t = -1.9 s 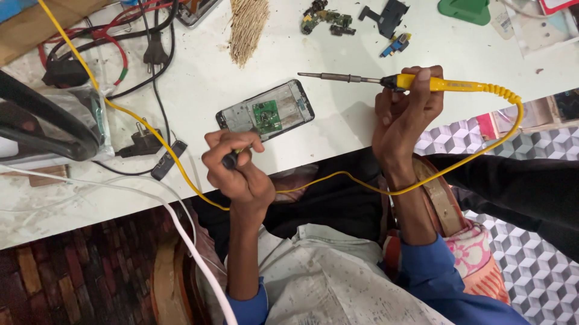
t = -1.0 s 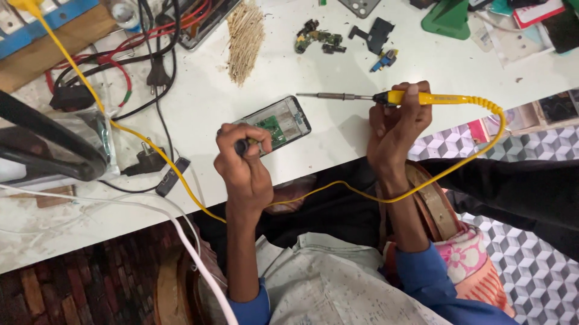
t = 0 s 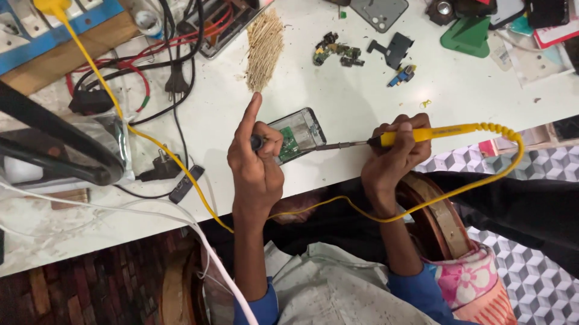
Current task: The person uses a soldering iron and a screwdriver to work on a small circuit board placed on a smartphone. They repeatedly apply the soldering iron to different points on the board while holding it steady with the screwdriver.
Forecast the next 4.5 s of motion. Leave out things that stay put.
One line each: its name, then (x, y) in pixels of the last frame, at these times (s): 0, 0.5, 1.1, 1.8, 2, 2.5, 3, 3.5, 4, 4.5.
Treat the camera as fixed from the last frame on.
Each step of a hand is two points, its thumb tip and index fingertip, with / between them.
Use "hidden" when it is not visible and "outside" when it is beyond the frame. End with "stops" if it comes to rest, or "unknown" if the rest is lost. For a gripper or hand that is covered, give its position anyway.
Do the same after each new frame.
yellow soldering iron: (392, 138) (387, 130) (381, 130) (367, 123) (364, 120) (382, 135) (375, 140) (372, 137) (358, 125) (378, 102)
black and yellow screwdriver: (259, 143) (257, 139) (256, 138) (261, 138) (260, 138) (253, 144) (257, 152) (253, 147) (254, 146) (258, 154)
right hand: (408, 123)/(397, 135) (406, 115)/(392, 127) (395, 117)/(384, 126) (351, 106)/(364, 123) (350, 108)/(359, 125) (401, 120)/(392, 129) (391, 123)/(381, 135) (385, 122)/(375, 135) (330, 130)/(336, 128) (374, 90)/(368, 92)

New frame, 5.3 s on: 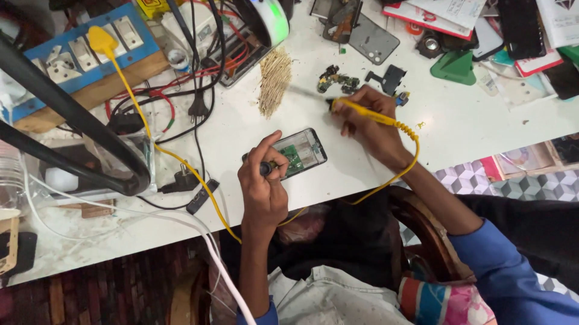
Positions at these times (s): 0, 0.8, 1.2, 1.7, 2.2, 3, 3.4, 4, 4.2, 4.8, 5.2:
yellow soldering iron: (348, 107) (335, 116) (370, 105) (403, 146) (385, 154) (379, 149) (380, 148) (363, 144) (351, 149) (376, 95) (351, 101)
black and yellow screwdriver: (269, 168) (269, 170) (269, 165) (261, 167) (255, 166) (258, 167) (261, 165) (263, 163) (264, 163) (263, 164) (264, 168)
left hand: (273, 162)/(277, 133) (275, 162)/(279, 135) (274, 158)/(277, 131) (267, 161)/(265, 129) (260, 167)/(258, 132) (265, 167)/(260, 131) (267, 165)/(263, 130) (269, 162)/(264, 127) (271, 160)/(266, 124) (269, 156)/(266, 125) (268, 160)/(269, 129)
right hand: (340, 104)/(344, 108) (332, 115)/(332, 111) (365, 118)/(369, 96) (413, 133)/(406, 146) (394, 139)/(386, 156) (386, 134)/(381, 149) (387, 135)/(384, 151) (345, 133)/(354, 150) (327, 142)/(322, 136) (373, 83)/(370, 96) (346, 103)/(346, 99)

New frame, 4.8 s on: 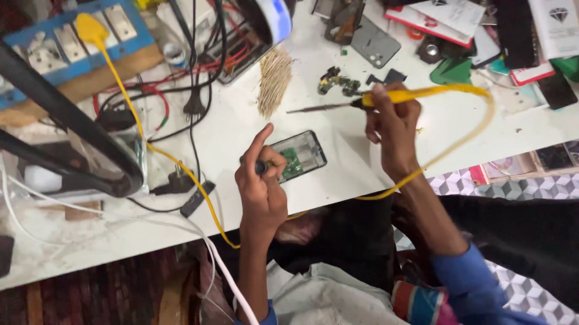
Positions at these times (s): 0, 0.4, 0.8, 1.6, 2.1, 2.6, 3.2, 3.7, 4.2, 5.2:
yellow soldering iron: (378, 98) (351, 103) (345, 118) (336, 115) (333, 113) (342, 106) (344, 104) (341, 107) (329, 120) (339, 110)
black and yellow screwdriver: (263, 167) (263, 170) (259, 172) (252, 158) (247, 157) (249, 156) (252, 157) (255, 156) (250, 161) (244, 164)
left hand: (269, 159)/(267, 126) (268, 162)/(269, 131) (267, 168)/(265, 134) (261, 153)/(258, 122) (257, 152)/(258, 129) (260, 153)/(260, 132) (261, 157)/(265, 133) (266, 154)/(269, 131) (261, 156)/(265, 136) (252, 157)/(254, 140)
right hand: (376, 87)/(372, 99) (346, 105)/(346, 101) (341, 110)/(344, 115) (326, 113)/(330, 116) (325, 114)/(328, 115) (332, 101)/(336, 103) (335, 102)/(341, 105) (333, 104)/(337, 107) (326, 121)/(326, 118) (332, 109)/(335, 111)

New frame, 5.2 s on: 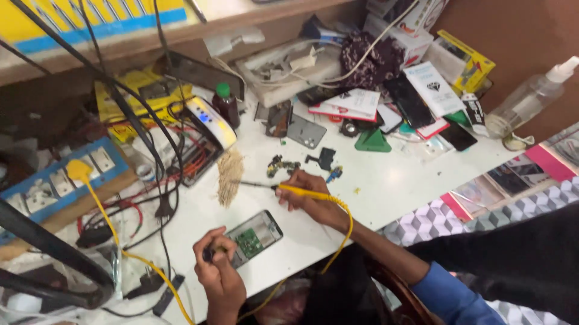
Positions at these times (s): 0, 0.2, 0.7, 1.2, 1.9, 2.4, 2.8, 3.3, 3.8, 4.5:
yellow soldering iron: (289, 189) (305, 178) (339, 199) (334, 218) (331, 213) (326, 210) (322, 210) (291, 207) (313, 183) (285, 194)
black and yellow screwdriver: (211, 254) (209, 253) (213, 258) (216, 265) (217, 261) (213, 256) (217, 256) (218, 253) (215, 253) (218, 241)
left hand: (216, 246)/(219, 230) (214, 250)/(215, 231) (220, 254)/(223, 234) (222, 259)/(224, 242) (220, 253)/(224, 236) (219, 252)/(224, 232) (222, 251)/(227, 231) (222, 251)/(229, 229) (223, 249)/(226, 234) (223, 235)/(229, 227)
right hand: (283, 190)/(287, 190) (298, 183)/(300, 174) (344, 191)/(341, 197) (332, 208)/(333, 216) (327, 202)/(325, 211) (318, 202)/(322, 211) (310, 202)/(317, 212) (266, 211)/(288, 220) (309, 185)/(308, 182) (278, 202)/(278, 194)

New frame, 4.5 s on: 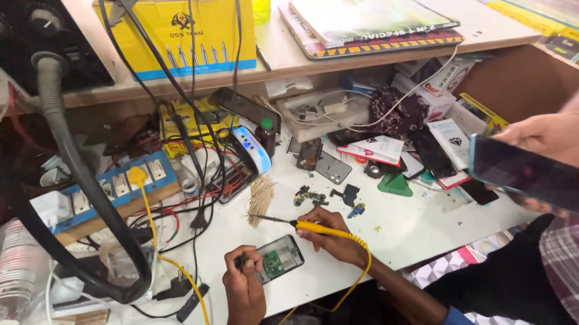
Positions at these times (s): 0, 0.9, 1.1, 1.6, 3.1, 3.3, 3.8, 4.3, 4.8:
yellow soldering iron: (308, 226) (325, 216) (320, 223) (316, 220) (347, 252) (342, 254) (350, 252) stops
black and yellow screwdriver: (241, 262) (246, 267) (243, 269) (243, 272) (238, 275) (237, 276) (237, 273) (239, 269) (243, 267)
left hand: (247, 256)/(251, 250) (255, 264)/(255, 261) (252, 263)/(254, 262) (251, 264)/(255, 264) (246, 269)/(249, 268) (246, 270)/(250, 267) (246, 266)/(249, 266) (246, 264)/(251, 260) (253, 260)/(255, 257)
right hand: (300, 233)/(300, 225) (318, 221)/(322, 219) (316, 227)/(318, 226) (311, 223)/(313, 224) (349, 240)/(348, 251) (344, 241)/(344, 255) (352, 237)/(351, 249) (352, 239)/(351, 251) (343, 240)/(349, 253)

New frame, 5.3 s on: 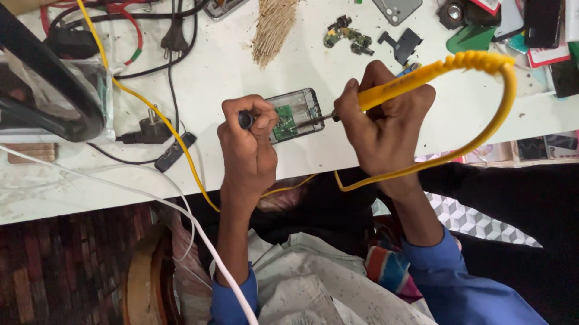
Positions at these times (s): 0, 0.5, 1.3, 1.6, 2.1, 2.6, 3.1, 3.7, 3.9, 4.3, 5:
yellow soldering iron: (375, 96) (367, 111) (361, 127) (360, 120) (360, 138) (384, 139) (388, 83) (342, 75) (349, 61) (348, 51) (357, 60)
black and yellow screwdriver: (249, 119) (250, 121) (234, 112) (230, 108) (227, 119) (224, 113) (229, 124) (238, 123) (243, 127) (249, 125) (269, 121)
left hand: (261, 109)/(263, 105) (263, 112)/(263, 107) (251, 108)/(249, 101) (249, 101)/(246, 100) (242, 111)/(240, 104) (242, 106)/(240, 99) (247, 118)/(241, 110) (250, 118)/(252, 110) (259, 119)/(257, 115) (261, 116)/(261, 115) (269, 122)/(278, 112)
right hand: (345, 89)/(358, 113) (335, 93)/(363, 126) (333, 118)/(347, 127) (328, 122)/(334, 109) (334, 123)/(351, 140) (375, 114)/(373, 132) (378, 83)/(387, 73) (342, 77)/(338, 74) (349, 61)/(342, 64) (346, 51)/(345, 50) (356, 59)/(354, 60)

